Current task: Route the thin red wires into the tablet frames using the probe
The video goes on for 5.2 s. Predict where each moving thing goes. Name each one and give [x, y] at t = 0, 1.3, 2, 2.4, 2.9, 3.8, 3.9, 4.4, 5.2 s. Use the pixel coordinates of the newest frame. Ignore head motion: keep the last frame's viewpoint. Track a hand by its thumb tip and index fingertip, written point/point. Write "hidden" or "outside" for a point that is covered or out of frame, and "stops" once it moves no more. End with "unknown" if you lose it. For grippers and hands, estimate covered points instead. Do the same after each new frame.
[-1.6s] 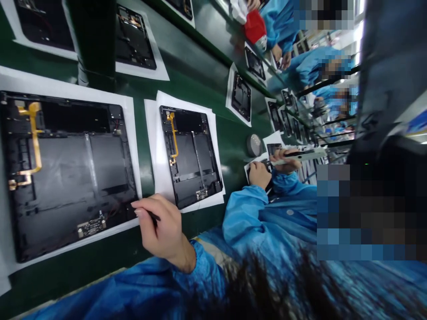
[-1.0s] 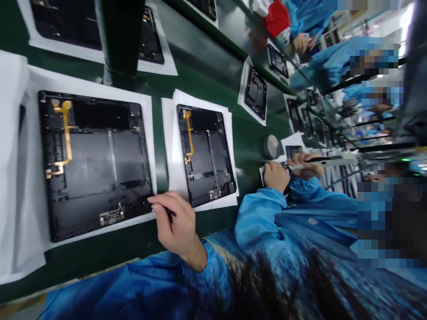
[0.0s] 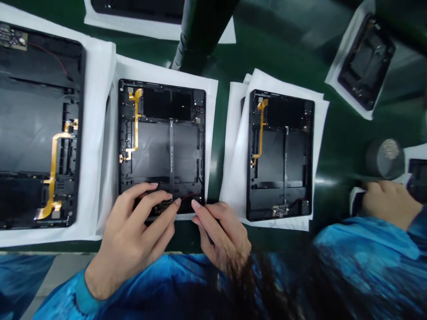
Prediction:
black plastic probe: hidden [221, 222] [218, 210] [219, 214] [218, 217] [218, 218] [217, 217] [217, 218] [207, 222]
left hand: [172, 214]/[175, 202] [167, 216]/[186, 199] [169, 215]/[187, 197] [169, 216]/[188, 198] [176, 215]/[185, 198] [169, 221]/[176, 207] [169, 221]/[176, 208] [171, 223]/[174, 206] [167, 220]/[174, 208]
right hand: [200, 217]/[189, 199] [204, 211]/[195, 201] [204, 200]/[195, 199] [206, 204]/[197, 201] [202, 207]/[194, 204] [202, 205]/[193, 204] [202, 206]/[192, 204] [203, 208]/[194, 205] [191, 211]/[180, 211]

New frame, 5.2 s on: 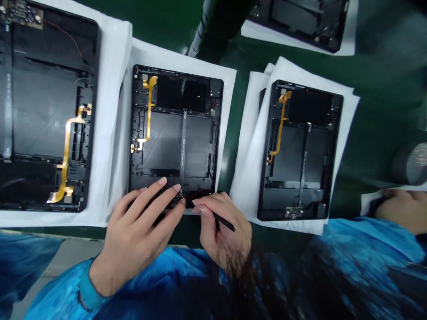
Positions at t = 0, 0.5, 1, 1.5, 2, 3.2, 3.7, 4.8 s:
black plastic probe: [218, 217] [220, 229] [212, 229] [213, 228] [213, 234] [221, 215] [226, 209] [217, 215]
left hand: [176, 213]/[183, 201] [173, 214]/[184, 200] [176, 213]/[184, 200] [176, 213]/[183, 199] [177, 211]/[181, 200] [173, 212]/[185, 197] [179, 210]/[188, 196] [167, 214]/[179, 205]
right hand: [201, 205]/[190, 204] [202, 219]/[193, 214] [196, 217]/[189, 212] [199, 216]/[187, 210] [193, 217]/[184, 210] [202, 205]/[190, 204] [206, 201]/[197, 199] [194, 211]/[188, 206]

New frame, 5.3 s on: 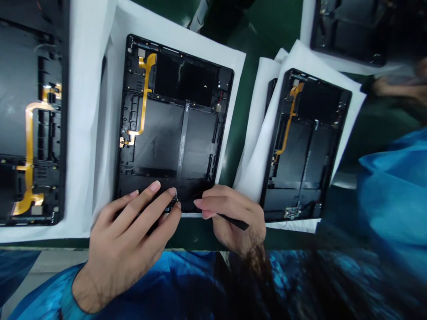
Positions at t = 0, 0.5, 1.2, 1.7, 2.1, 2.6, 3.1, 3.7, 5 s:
black plastic probe: [228, 219] [235, 211] [239, 212] [235, 211] [236, 210] [227, 216] [228, 217] [233, 212] [239, 210]
thin red wire: [191, 202] [197, 201] [200, 200] [200, 200] [198, 200] [194, 202] [194, 201] [195, 200] [198, 199]
left hand: [166, 213]/[178, 205] [166, 213]/[178, 206] [174, 213]/[191, 198] [180, 215]/[195, 193] [174, 212]/[180, 194] [176, 214]/[188, 199] [169, 220]/[187, 204] stops
right hand: [207, 204]/[194, 210] [211, 199]/[197, 203] [214, 200]/[204, 201] [214, 199]/[204, 201] [212, 200]/[202, 201] [204, 206]/[195, 206] [204, 206]/[195, 210] [208, 203]/[196, 206] [214, 198]/[205, 196]

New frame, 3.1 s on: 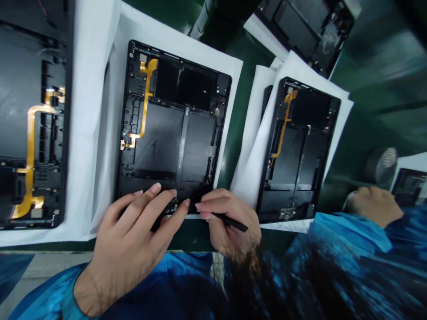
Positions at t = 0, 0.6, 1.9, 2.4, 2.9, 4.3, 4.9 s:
black plastic probe: [226, 219] [231, 213] [237, 212] [233, 215] [237, 212] [233, 213] [233, 213]
thin red wire: [193, 204] [194, 202] [198, 201] stops
left hand: [168, 222]/[186, 206] [170, 220]/[183, 204] [169, 222]/[183, 204] [175, 219]/[187, 201] [177, 221]/[180, 200] [169, 218]/[192, 198] [171, 216]/[195, 196]
right hand: [203, 208]/[194, 212] [206, 205]/[195, 208] [213, 200]/[204, 199] [208, 205]/[200, 203] [212, 201]/[206, 202] [208, 203]/[202, 204] [210, 202]/[202, 202]

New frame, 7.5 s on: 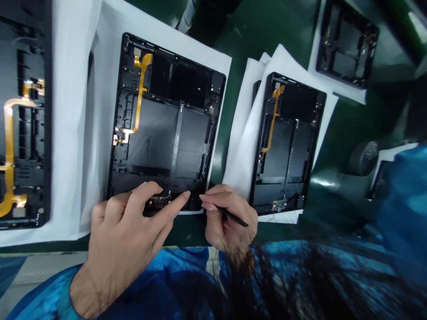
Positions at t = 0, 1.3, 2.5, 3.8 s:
black plastic probe: [228, 213] [227, 214] [208, 226] [234, 208]
thin red wire: [196, 198] [196, 199] [179, 206] [191, 200]
left hand: [168, 207]/[189, 188] [173, 207]/[182, 185] [155, 214]/[172, 203] [156, 219]/[171, 200]
right hand: [207, 202]/[199, 203] [207, 201]/[199, 203] [187, 212]/[177, 211] [210, 198]/[202, 200]

